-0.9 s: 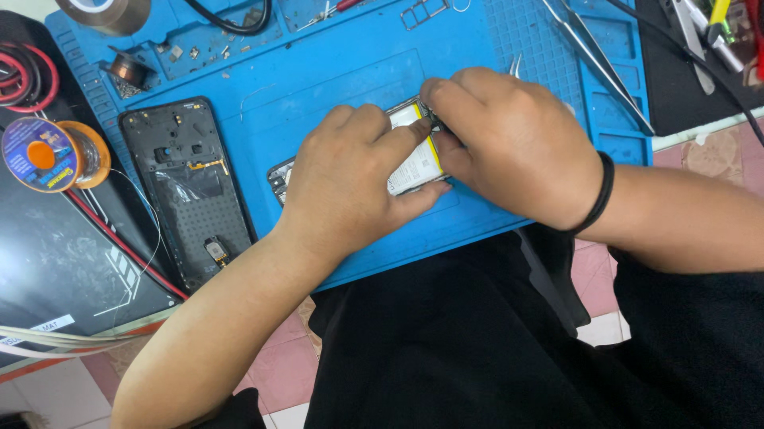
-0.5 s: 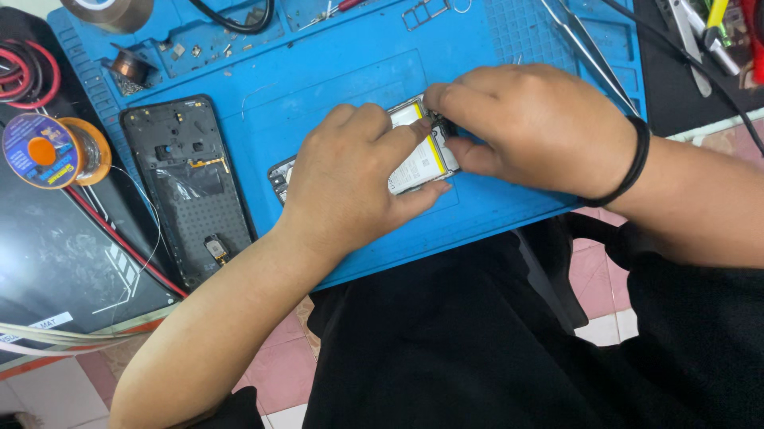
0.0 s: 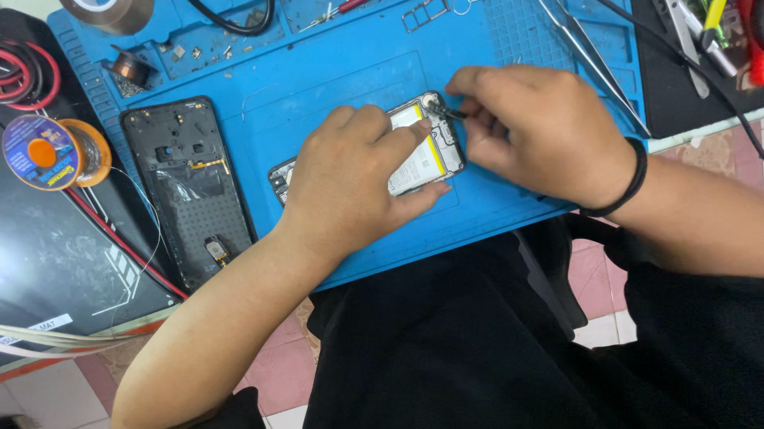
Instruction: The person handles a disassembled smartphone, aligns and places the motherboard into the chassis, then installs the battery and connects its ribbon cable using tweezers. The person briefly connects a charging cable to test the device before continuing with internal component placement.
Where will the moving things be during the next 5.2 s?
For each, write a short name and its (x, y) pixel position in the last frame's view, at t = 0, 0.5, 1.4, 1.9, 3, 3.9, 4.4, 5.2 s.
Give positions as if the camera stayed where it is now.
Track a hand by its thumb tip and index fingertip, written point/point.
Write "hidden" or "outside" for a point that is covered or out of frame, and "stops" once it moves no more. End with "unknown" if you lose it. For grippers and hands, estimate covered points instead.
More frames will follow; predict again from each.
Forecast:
small black circuit board: (444, 111) (443, 96) (413, 123) (417, 123) (423, 132) (421, 125) (418, 123) (428, 126)
left hand: (438, 196)/(425, 129) (412, 168)/(386, 79) (405, 147)/(379, 98) (410, 149)/(384, 108) (408, 157)/(386, 115) (412, 151)/(386, 114) (411, 149)/(384, 113) (431, 158)/(402, 131)
right hand: (470, 124)/(458, 93) (482, 97)/(467, 81) (461, 122)/(442, 107) (464, 119)/(442, 106) (469, 122)/(452, 109) (470, 112)/(450, 101) (467, 110)/(447, 99) (464, 105)/(450, 91)

